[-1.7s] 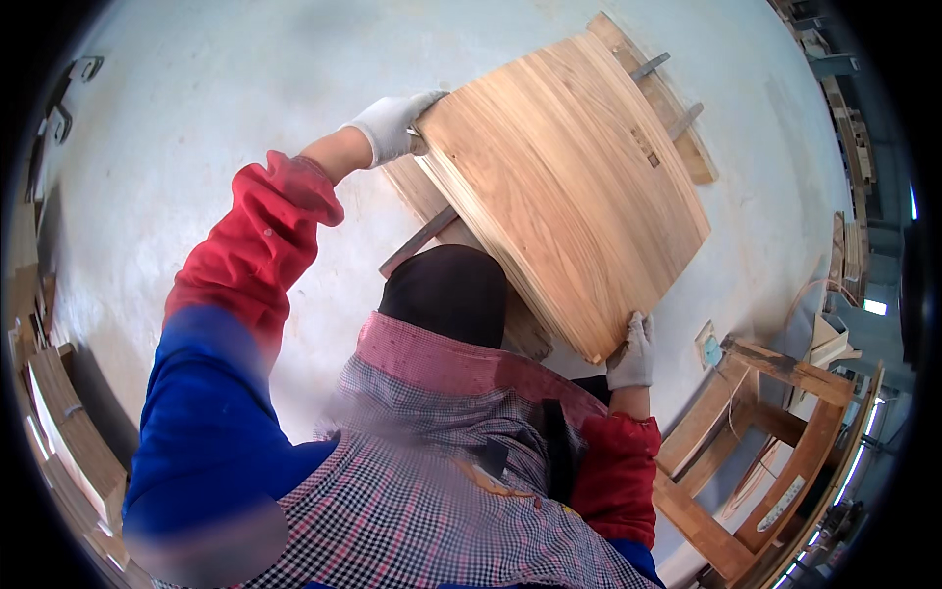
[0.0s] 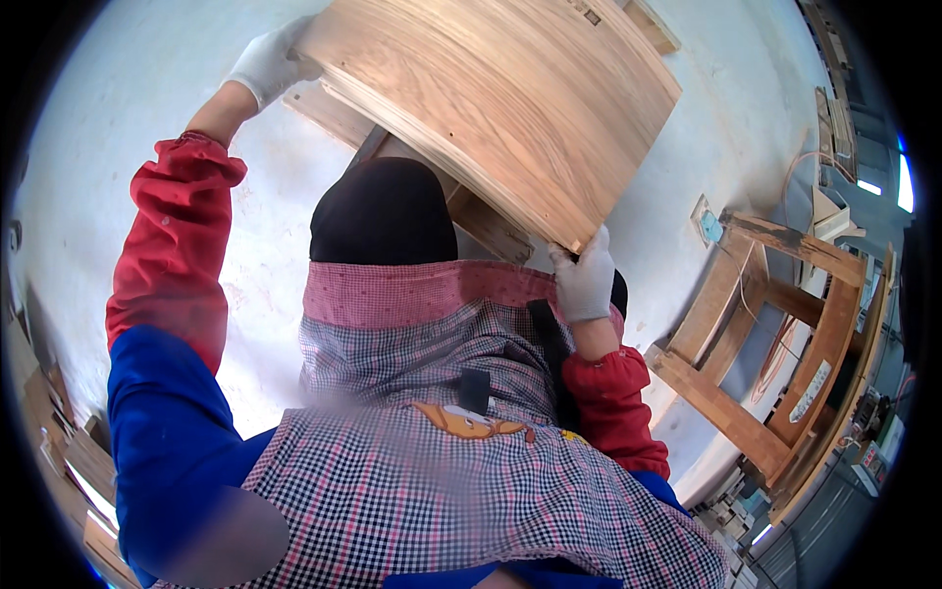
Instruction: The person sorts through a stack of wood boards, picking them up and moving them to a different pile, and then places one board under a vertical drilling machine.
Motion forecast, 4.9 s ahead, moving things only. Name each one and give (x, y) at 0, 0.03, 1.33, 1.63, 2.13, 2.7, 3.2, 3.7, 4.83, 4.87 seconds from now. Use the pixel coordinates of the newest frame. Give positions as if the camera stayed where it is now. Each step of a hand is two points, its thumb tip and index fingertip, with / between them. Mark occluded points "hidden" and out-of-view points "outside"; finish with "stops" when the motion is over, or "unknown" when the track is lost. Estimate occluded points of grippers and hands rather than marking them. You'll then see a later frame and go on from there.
light wooden board with stamped logo: (508, 85) (508, 85) (489, 86) (513, 62) stops
left hand: (309, 68)/(317, 20) (309, 67)/(317, 20) (320, 67)/(323, 20) (322, 95)/(330, 59) (342, 90)/(338, 78) (309, 69)/(308, 57) (423, 306)/(442, 300) unknown
right hand: (560, 243)/(589, 219) (560, 242)/(589, 219) (559, 244)/(590, 223) (533, 251)/(542, 236) (533, 233)/(544, 222) (551, 238)/(561, 219) (626, 329)/(635, 318) (717, 466)/(723, 442) unknown

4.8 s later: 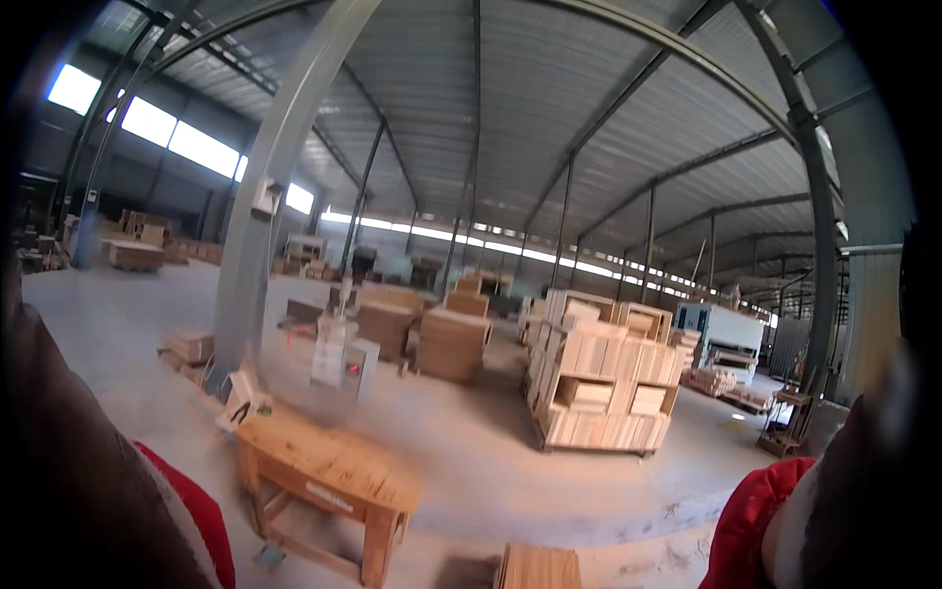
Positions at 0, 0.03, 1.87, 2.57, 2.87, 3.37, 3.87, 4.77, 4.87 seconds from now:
brown wood-grain board: (540, 570) (540, 570) (540, 570) (540, 570) (546, 567) (579, 542) (457, 582) (326, 498) (335, 489)
left hand: (290, 455)/(275, 395) (296, 452)/(283, 393) (419, 549)/(411, 499) outside outside outside outside (315, 565)/(316, 565) (322, 554)/(325, 558)
right hand: (625, 435)/(647, 385) (622, 436)/(643, 387) (660, 505)/(689, 473) outside outside (587, 583)/(585, 584) outside (413, 552)/(409, 553) (420, 544)/(417, 546)

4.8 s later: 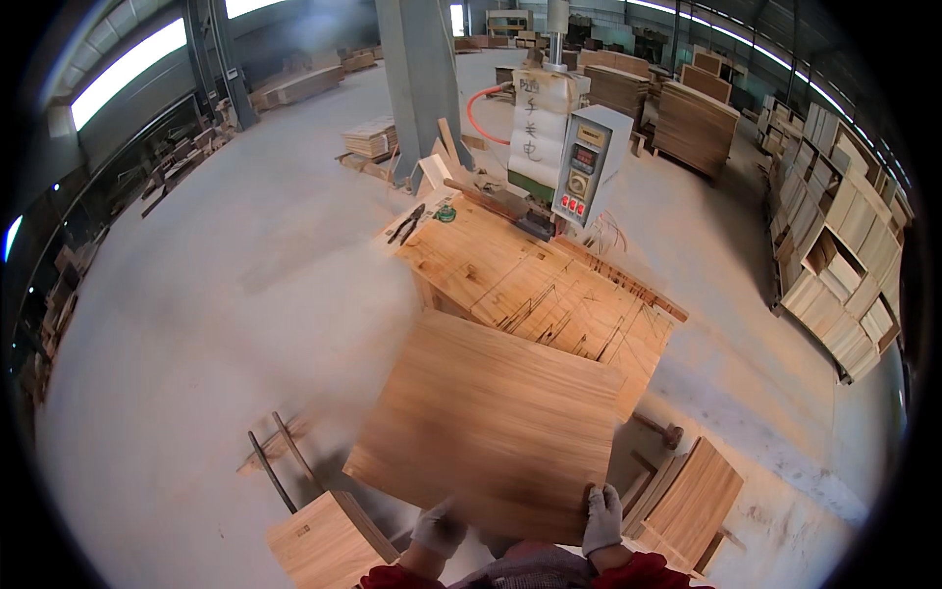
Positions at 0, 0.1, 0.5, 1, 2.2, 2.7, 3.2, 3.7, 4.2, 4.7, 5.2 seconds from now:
brown wood-grain board: (493, 424) (517, 401) (529, 328) (515, 271) (502, 271) (505, 281) (506, 283) (507, 268) (509, 256) (513, 275) (512, 264)
left hand: (450, 495)/(455, 485) (470, 470)/(476, 468) (466, 405)/(472, 401) (455, 339)/(451, 335) (445, 292)/(447, 303) (448, 294)/(453, 307) (449, 298)/(453, 308) (442, 318)/(444, 328) (437, 299)/(445, 314) (434, 303)/(441, 315) (432, 303)/(438, 316)
right hand: (592, 490)/(588, 485) (607, 475)/(603, 473) (573, 451)/(601, 420) (548, 401)/(582, 372) (539, 397)/(586, 357) (540, 395)/(589, 357) (539, 396)/(590, 359) (532, 390)/(582, 362) (529, 384)/(578, 361) unknown

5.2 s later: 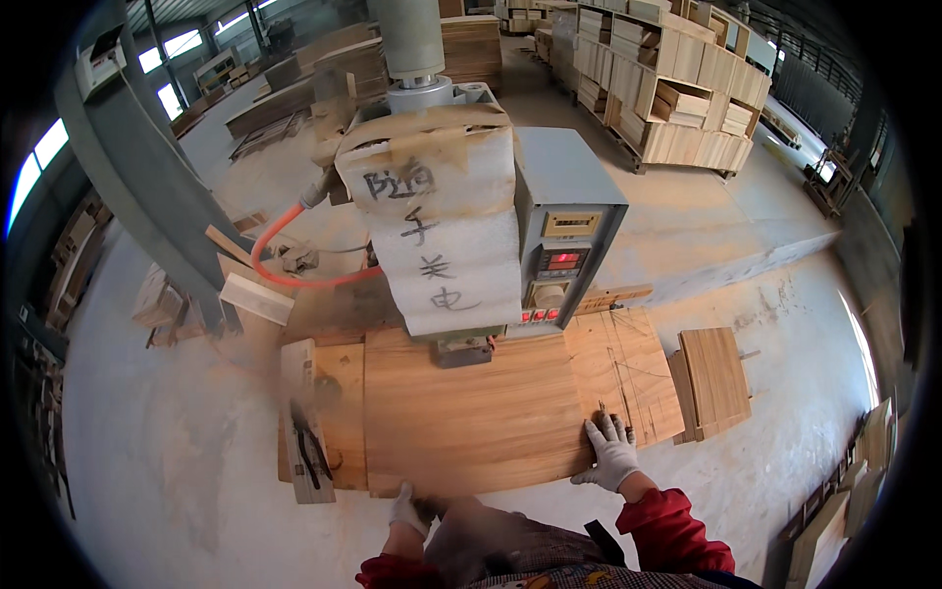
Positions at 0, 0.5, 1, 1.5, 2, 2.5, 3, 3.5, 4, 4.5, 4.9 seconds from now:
brown wood-grain board: (474, 412) (471, 412) (469, 410) (472, 414) (546, 454) outside outside outside outside hidden hidden
left hand: (401, 480)/(417, 483) (403, 479)/(418, 482) (401, 477)/(417, 479) (398, 475)/(421, 478) (432, 510)/(448, 522) (547, 504)/(544, 518) (623, 550)/(619, 547) (660, 542)/(658, 541) (690, 445)/(687, 441) (654, 426)/(654, 423) (654, 435)/(656, 429)

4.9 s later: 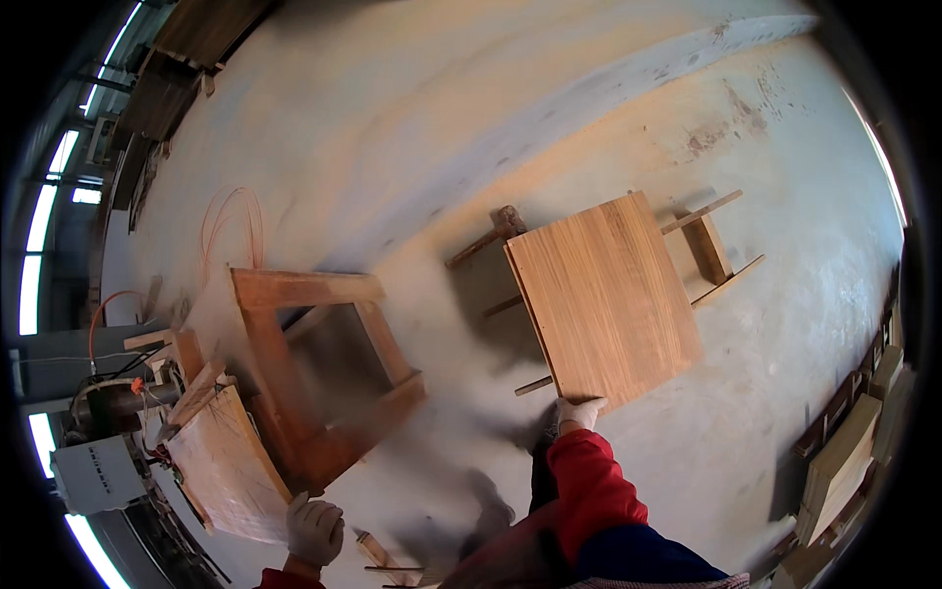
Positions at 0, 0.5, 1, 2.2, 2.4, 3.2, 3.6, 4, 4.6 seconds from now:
brown wood-grain board: (603, 303) (617, 297) (654, 308) (244, 486) (242, 490) (259, 452) (254, 445) stops
left hand: (338, 522)/(339, 516) (341, 523)/(340, 518) (353, 512)/(349, 507) (274, 538)/(275, 527) (277, 539)/(286, 526) (269, 518)/(281, 512) (253, 518)/(265, 516) (253, 515)/(267, 511) (246, 516)/(258, 513)
right hand: (559, 402)/(605, 398) (608, 385)/(604, 393) (703, 422)/(695, 411) (324, 563)/(307, 524) (333, 554)/(301, 514) (326, 544)/(299, 500) (323, 539)/(292, 497) (319, 538)/(283, 496) (321, 536)/(284, 494)

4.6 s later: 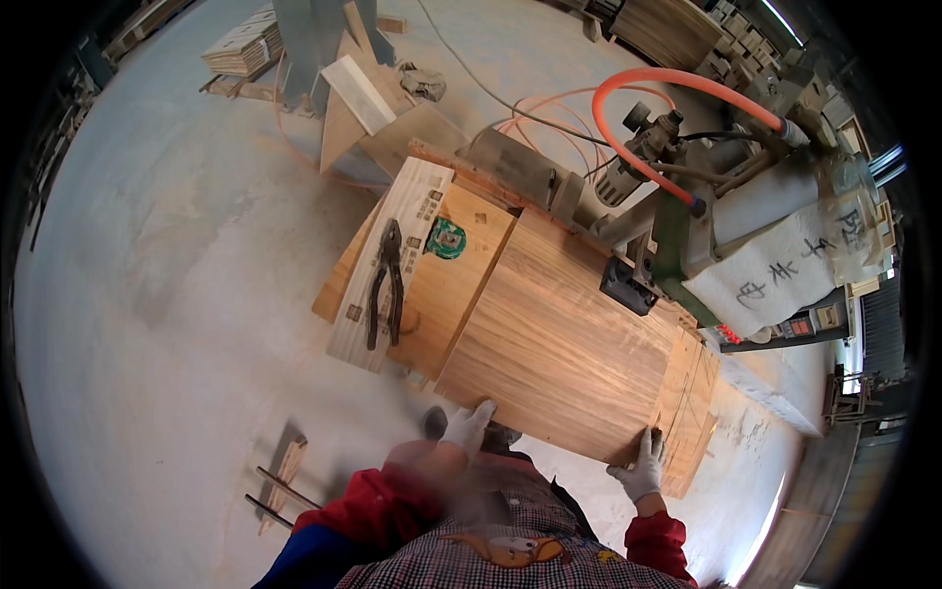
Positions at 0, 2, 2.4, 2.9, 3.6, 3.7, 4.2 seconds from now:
left hand: (490, 401)/(496, 406) (485, 400)/(494, 409) (470, 399)/(475, 408) (463, 380)/(473, 393) (468, 391)/(477, 406) (473, 392)/(481, 406) (481, 399)/(486, 408)

